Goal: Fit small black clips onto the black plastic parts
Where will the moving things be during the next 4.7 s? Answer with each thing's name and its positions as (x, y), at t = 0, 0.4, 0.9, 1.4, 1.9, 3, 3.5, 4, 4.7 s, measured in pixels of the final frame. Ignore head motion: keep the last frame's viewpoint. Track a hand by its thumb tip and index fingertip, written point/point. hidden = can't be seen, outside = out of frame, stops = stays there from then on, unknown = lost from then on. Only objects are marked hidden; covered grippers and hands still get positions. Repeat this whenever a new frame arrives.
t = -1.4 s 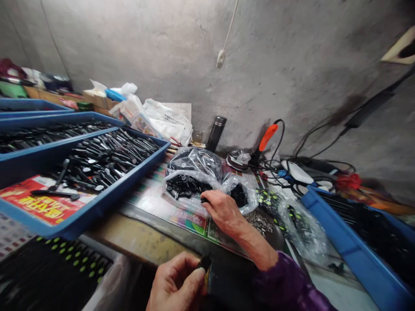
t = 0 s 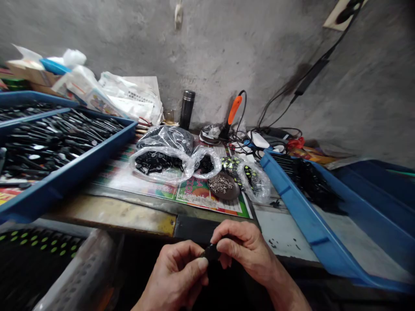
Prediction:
black plastic part: (207, 256) (208, 253) (207, 259) (206, 260) (203, 260) hidden hidden (195, 231) (198, 236)
small black clip: (215, 248) (215, 243) (214, 250) (213, 251) (208, 253) hidden hidden (200, 222) (204, 223)
left hand: (212, 256)/(206, 270) (211, 253)/(207, 261) (211, 260)/(206, 274) (211, 258)/(204, 272) (210, 256)/(201, 273) unknown
right hand: (215, 240)/(212, 245) (212, 239)/(209, 239) (209, 242)/(209, 251) (208, 242)/(208, 253) (203, 242)/(204, 255) (224, 198)/(223, 190) (224, 198)/(223, 193) (231, 198)/(229, 202) (206, 236)/(204, 245)

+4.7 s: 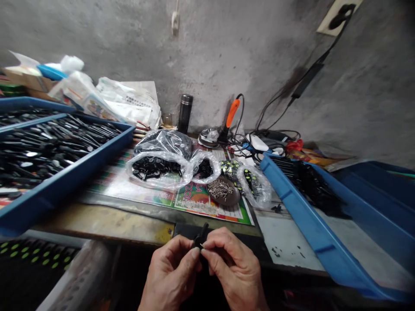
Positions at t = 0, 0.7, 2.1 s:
left hand: (205, 247)/(197, 257) (206, 253)/(202, 262) (207, 258)/(200, 265)
right hand: (206, 247)/(203, 257) (198, 249)/(205, 241) (195, 246)/(201, 257)

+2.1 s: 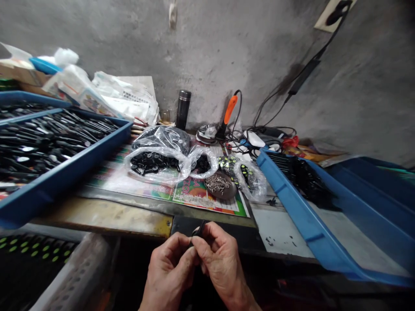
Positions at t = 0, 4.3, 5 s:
black plastic part: hidden (188, 246) (201, 255)
small black clip: hidden (199, 234) (204, 248)
left hand: (204, 245)/(198, 253) (195, 249)/(188, 257) (205, 253)/(197, 267)
right hand: (192, 235)/(198, 245) (190, 240)/(193, 242) (202, 229)/(199, 250)

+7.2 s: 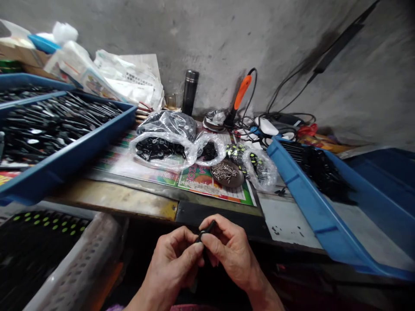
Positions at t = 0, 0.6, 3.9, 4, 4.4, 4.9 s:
black plastic part: (200, 239) (203, 242) hidden (222, 226) (216, 233) (212, 233)
small black clip: (209, 229) (210, 230) hidden (225, 217) (221, 223) (218, 222)
tiny metal pin: hidden hidden (252, 204) (241, 221) (220, 235) (214, 234)
right hand: (199, 234)/(199, 234) (205, 225)/(202, 235) (255, 206)/(250, 204) (243, 222)/(241, 223) (219, 237)/(222, 242) (213, 235)/(219, 237)

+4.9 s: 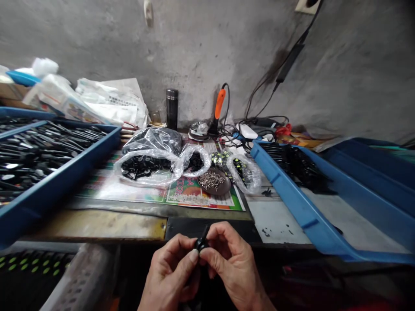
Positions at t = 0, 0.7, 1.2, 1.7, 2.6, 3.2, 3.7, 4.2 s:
black plastic part: (200, 247) (198, 249) (197, 248) (198, 247) (190, 246) (189, 244) (192, 242) (185, 202)
small black clip: (204, 234) (202, 237) (202, 236) (203, 237) (195, 233) (193, 231) (196, 230) (192, 195)
tiny metal pin: (202, 247) (200, 250) (199, 248) hidden hidden hidden hidden (205, 205)
left hand: (201, 251)/(200, 254) (200, 250)/(199, 252) (201, 251)/(198, 258) (201, 253)/(196, 259) (190, 248)/(190, 253) (191, 247)/(189, 251) (192, 247)/(192, 247) (183, 206)/(186, 207)
right hand: (200, 248)/(207, 249) (197, 254)/(203, 253) (197, 249)/(208, 247) (198, 252)/(209, 234) (195, 251)/(196, 245) (192, 248)/(195, 244) (196, 247)/(194, 242) (212, 208)/(205, 211)

